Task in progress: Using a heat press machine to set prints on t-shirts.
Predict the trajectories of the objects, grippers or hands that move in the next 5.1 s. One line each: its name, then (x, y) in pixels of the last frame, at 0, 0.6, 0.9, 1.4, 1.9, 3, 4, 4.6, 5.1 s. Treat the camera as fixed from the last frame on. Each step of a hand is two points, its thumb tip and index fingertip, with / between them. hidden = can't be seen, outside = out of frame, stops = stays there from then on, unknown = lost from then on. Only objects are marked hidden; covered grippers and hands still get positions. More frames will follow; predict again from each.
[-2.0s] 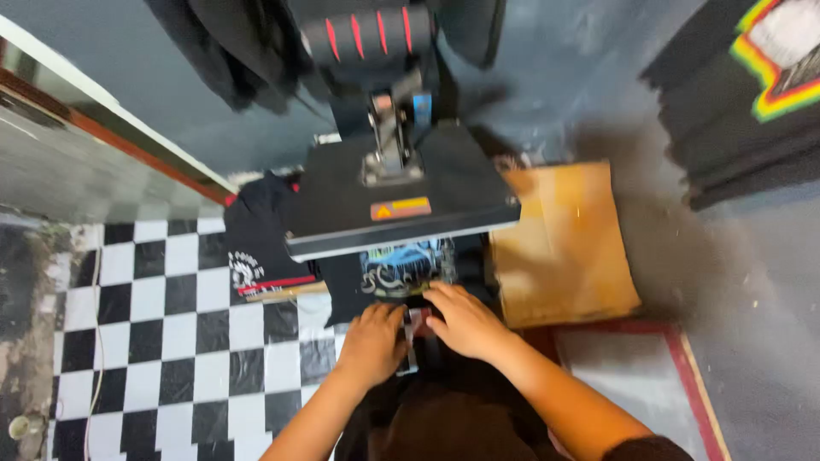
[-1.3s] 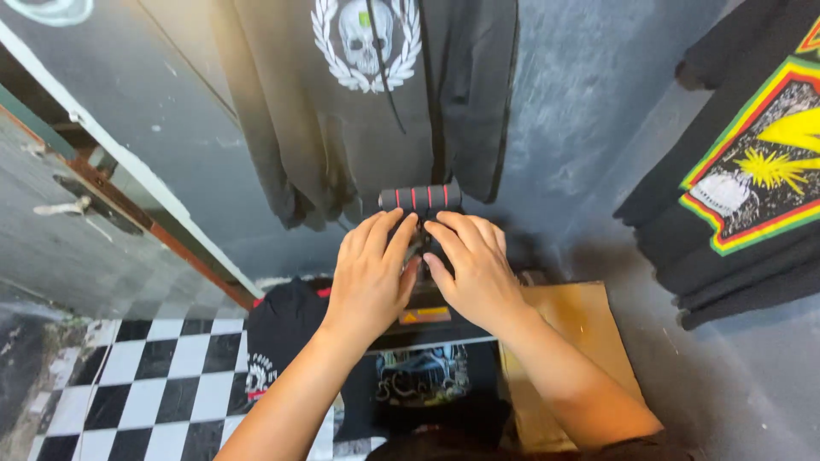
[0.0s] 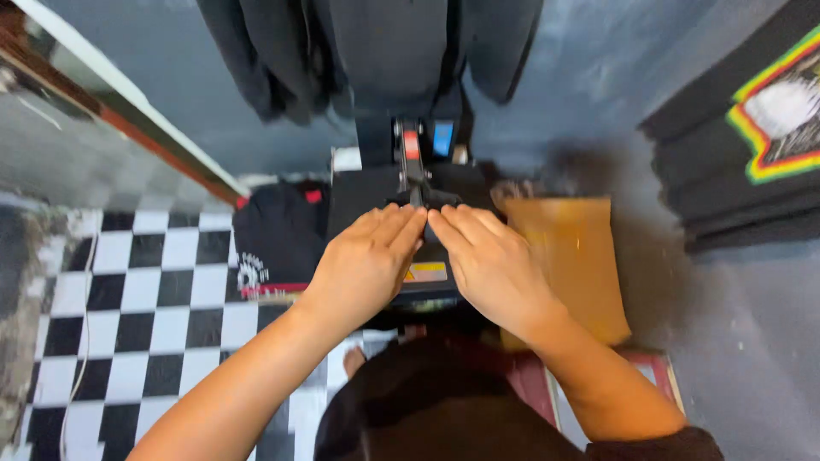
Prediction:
black heat press lid with lever handle: (410, 215) (417, 243) (418, 246) (419, 243) (419, 242) (417, 243) (417, 240) (419, 236) (427, 214)
left hand: (408, 251)/(417, 211) (409, 327)/(408, 327) (412, 327)/(409, 324) (410, 332)/(413, 322) (411, 330)/(413, 321) (413, 331)/(414, 318) (418, 333)/(411, 309) (417, 336)/(417, 316) (429, 295)/(425, 270)
right hand: (454, 245)/(438, 212) (429, 320)/(428, 318) (431, 322)/(427, 315) (432, 323)/(431, 319) (431, 322)/(430, 318) (432, 323)/(431, 320) (434, 325)/(428, 313) (440, 335)/(435, 320) (456, 297)/(446, 266)

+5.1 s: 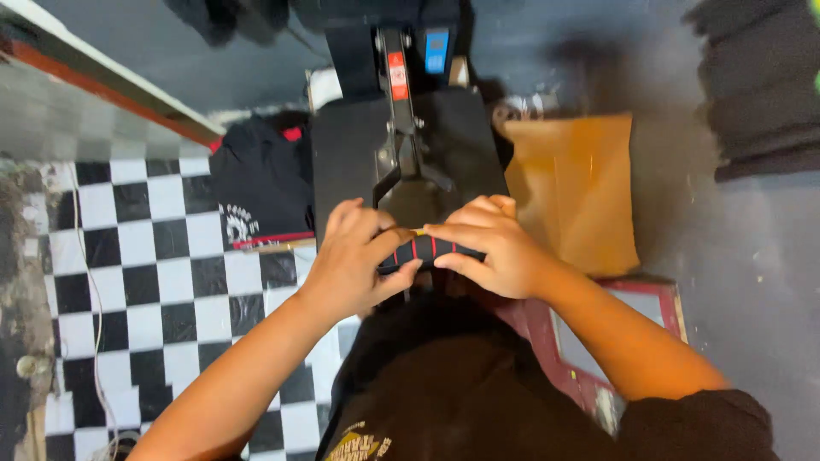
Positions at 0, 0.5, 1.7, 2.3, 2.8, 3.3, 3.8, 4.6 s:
black heat press lid with lever handle: (407, 173) (404, 183) (396, 191) stops
black Metallica print t-shirt: (504, 151) (504, 151) (504, 151) (504, 151) (404, 222) (404, 217) (400, 243) (402, 271)
left hand: (413, 267)/(407, 239) (393, 88)/(353, 51) (318, 250)/(282, 212) (389, 286)/(371, 259) (318, 291)/(300, 273) (314, 272)/(294, 269) (312, 328)/(296, 327) (388, 290)/(375, 256)
right hand: (444, 268)/(431, 233) (428, 75)/(437, 37) (428, 227)/(451, 183) (432, 290)/(432, 271) (482, 271)/(510, 252) (488, 252)/(506, 249) (490, 308)/(506, 307) (425, 304)/(436, 270)

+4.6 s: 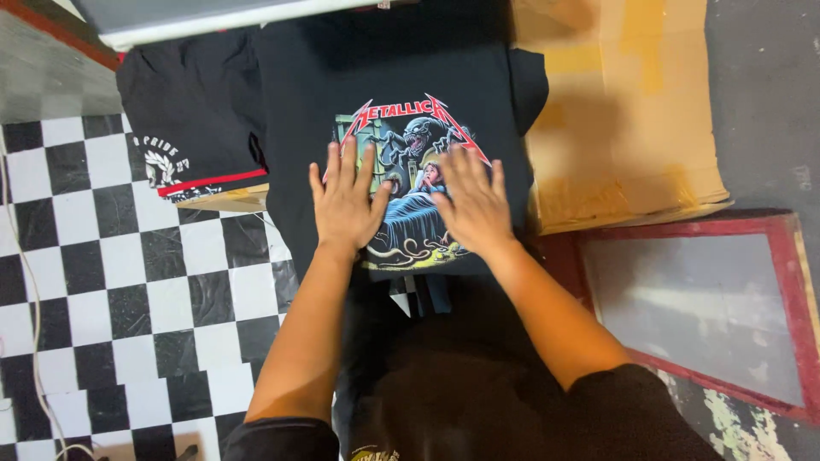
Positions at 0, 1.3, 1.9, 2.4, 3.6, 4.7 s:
left hand: (386, 181)/(367, 142) (364, 171)/(342, 136) (363, 171)/(340, 137) (363, 171)/(339, 136) (367, 174)/(339, 138) (391, 199)/(371, 161)
right hand: (431, 194)/(440, 154) (427, 199)/(430, 165) (427, 199)/(430, 164) (427, 201)/(433, 182) (425, 169)/(435, 128) (425, 168)/(439, 118)

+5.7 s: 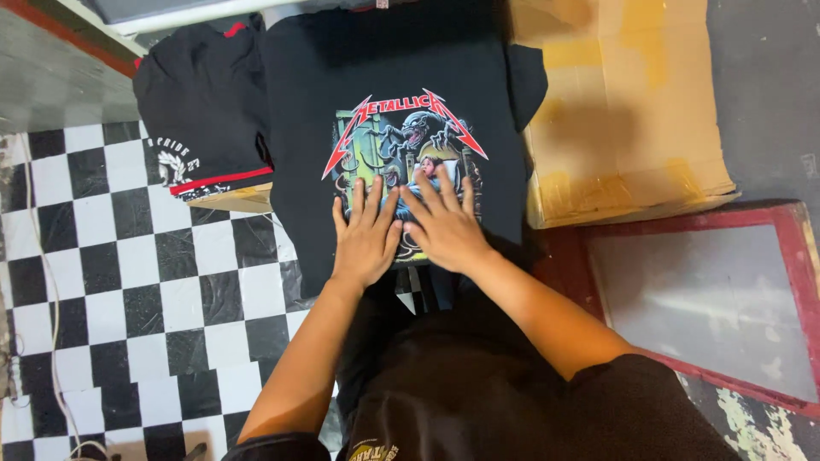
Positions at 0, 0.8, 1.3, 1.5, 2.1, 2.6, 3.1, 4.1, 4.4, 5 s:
black Metallica print t-shirt: (400, 147) (400, 147) (400, 147) (400, 147) (400, 147) (400, 147) (400, 147) (405, 167) stops
left hand: (396, 224)/(388, 188) (387, 236)/(375, 199) (357, 238)/(334, 207) (357, 237)/(335, 206) (360, 238)/(339, 207) (353, 231)/(339, 202) (369, 224)/(355, 189) (301, 244)/(290, 239) (291, 249)/(306, 257) (271, 250)/(272, 253)
right hand: (411, 222)/(411, 184) (425, 230)/(424, 190) (446, 223)/(448, 194) (431, 245)/(430, 230) (391, 251)/(391, 209) (382, 260)/(371, 219) (465, 217)/(473, 176) (520, 209)/(535, 193) (527, 207)/(517, 208) (549, 198)/(548, 202)

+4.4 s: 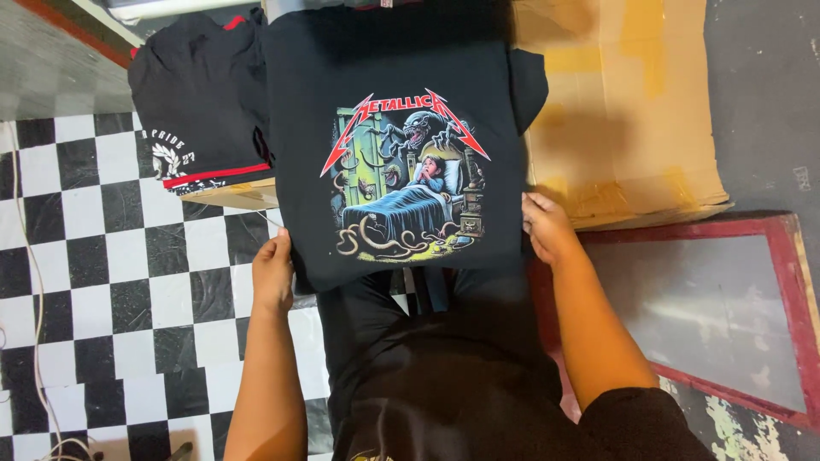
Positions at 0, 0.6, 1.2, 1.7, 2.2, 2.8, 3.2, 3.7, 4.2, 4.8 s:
black Metallica print t-shirt: (402, 154) (400, 152) (396, 145) (400, 135) (400, 135) (400, 135) (400, 135) (400, 135) (406, 136) (406, 57)
left hand: (282, 233)/(298, 241) (262, 232)/(263, 235) (293, 212)/(277, 194) (382, 194)/(362, 157) (381, 191)/(362, 155) (342, 161)/(312, 130) (341, 161)/(310, 130) (333, 216)/(308, 183) (329, 266)/(305, 231) (329, 171)/(295, 132)
right hand: (522, 194)/(512, 195) (544, 184)/(543, 189) (514, 175)/(526, 152) (430, 181)/(441, 141) (418, 167)/(424, 126) (432, 149)/(445, 110) (381, 205)/(378, 164) (463, 201)/(467, 166) (497, 247)/(510, 205) (494, 149)/(511, 106)

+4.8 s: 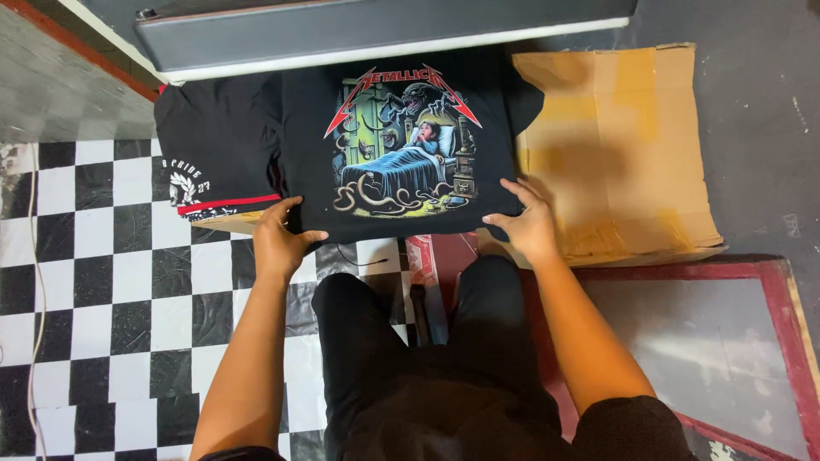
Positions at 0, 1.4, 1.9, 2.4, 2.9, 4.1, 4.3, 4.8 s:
black heat press lid with lever handle: (384, 28) (384, 28) (384, 28) (384, 28) (384, 28) outside outside outside
left hand: (327, 236)/(298, 199) (379, 231)/(362, 194) (411, 233)/(405, 186) (411, 214)/(403, 167) (418, 66)/outside unknown
right hand: (485, 221)/(501, 182) (424, 222)/(436, 185) (423, 226)/(425, 182) (444, 195)/(441, 158) (462, 51)/outside unknown

